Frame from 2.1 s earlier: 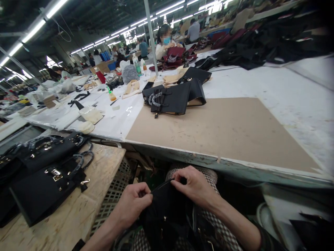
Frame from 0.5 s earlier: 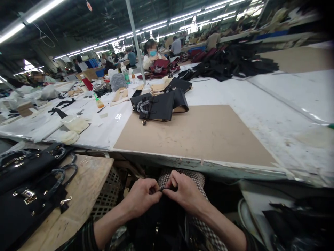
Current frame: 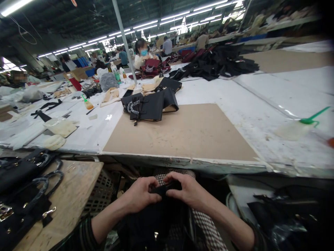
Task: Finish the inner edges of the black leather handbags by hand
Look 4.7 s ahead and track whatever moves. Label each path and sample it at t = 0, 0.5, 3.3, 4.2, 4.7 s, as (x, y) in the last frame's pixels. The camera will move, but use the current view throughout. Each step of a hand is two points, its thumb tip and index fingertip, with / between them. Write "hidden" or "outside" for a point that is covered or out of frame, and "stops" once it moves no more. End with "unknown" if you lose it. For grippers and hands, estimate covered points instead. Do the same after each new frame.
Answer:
black leather handbag: (154, 222) (153, 221) (190, 221) (204, 221) (203, 220)
left hand: (160, 200)/(159, 193) (162, 198)/(163, 195) (163, 193)/(157, 190) (194, 198)/(196, 198) (193, 197)/(194, 198)
right hand: (169, 193)/(164, 183) (168, 189)/(166, 187) (222, 235)/(215, 209) (232, 224)/(230, 209) (230, 218)/(223, 213)

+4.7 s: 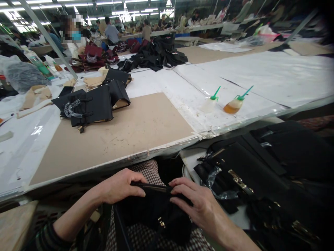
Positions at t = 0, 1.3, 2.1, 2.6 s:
black leather handbag: (156, 213) (155, 217) (153, 223) (155, 218)
left hand: (145, 195)/(148, 193) (143, 194)/(146, 195) (144, 199)/(145, 198) (142, 195)/(134, 198)
right hand: (176, 197)/(171, 195) (172, 197)/(168, 187) (175, 202)/(169, 199) (172, 196)/(172, 199)

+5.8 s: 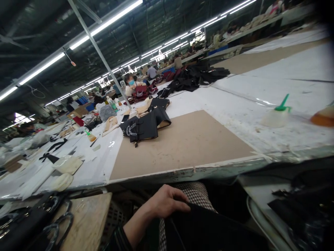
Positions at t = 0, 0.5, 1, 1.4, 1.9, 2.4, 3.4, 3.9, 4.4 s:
black leather handbag: (209, 230) (216, 240) (183, 241) (203, 232) (203, 234) (209, 241) outside (197, 247) (161, 241)
left hand: (191, 211)/(192, 207) (195, 211)/(194, 208) (187, 211)/(191, 207) (175, 209)/(178, 208) (174, 203)/(177, 209) (175, 202)/(175, 212) (170, 208)/(173, 214) (171, 209)/(169, 212) (161, 237)/(162, 227)

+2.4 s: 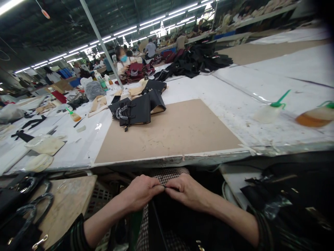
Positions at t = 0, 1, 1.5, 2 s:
black leather handbag: (190, 224) (188, 239) (178, 229) (144, 224)
left hand: (162, 188)/(161, 197) (156, 194)/(158, 199) (157, 196)/(155, 197) (145, 221)/(146, 211)
right hand: (167, 189)/(175, 199) (161, 198)/(159, 203) (161, 198)/(161, 204) (115, 205)/(111, 199)

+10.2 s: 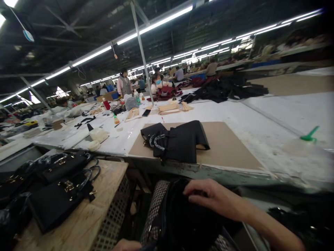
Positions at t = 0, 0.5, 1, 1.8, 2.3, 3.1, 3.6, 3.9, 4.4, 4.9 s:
black leather handbag: (188, 220) (155, 224) (152, 221) (156, 211) (155, 214) (159, 212) stops
right hand: (192, 200)/(186, 199) (148, 197)/(150, 198) (146, 192)/(150, 194) (154, 185)/(158, 186) (155, 186)/(158, 187) (157, 188)/(159, 188) (158, 188)/(161, 183) (159, 189)/(157, 182) stops

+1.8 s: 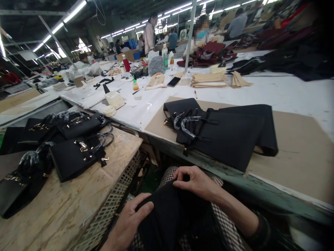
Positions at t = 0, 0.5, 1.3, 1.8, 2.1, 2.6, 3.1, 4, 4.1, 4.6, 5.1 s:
left hand: (153, 202)/(156, 194) (148, 194)/(154, 203) (170, 195)/(167, 193) (173, 193)/(168, 200) (180, 192)/(179, 191) (174, 181)/(170, 186) (180, 188)/(181, 192) (167, 178)/(165, 182) (161, 172)/(160, 179) (175, 185)/(176, 187) (167, 190)/(174, 188)
right hand: (175, 183)/(181, 185) (175, 182)/(181, 186) (177, 185)/(181, 187) (180, 187)/(186, 184) (182, 189)/(180, 179) (185, 190)/(181, 180) (186, 189)/(182, 180) (179, 185)/(175, 177) (180, 185)/(176, 178) (180, 186)/(176, 179) (180, 188)/(176, 181)

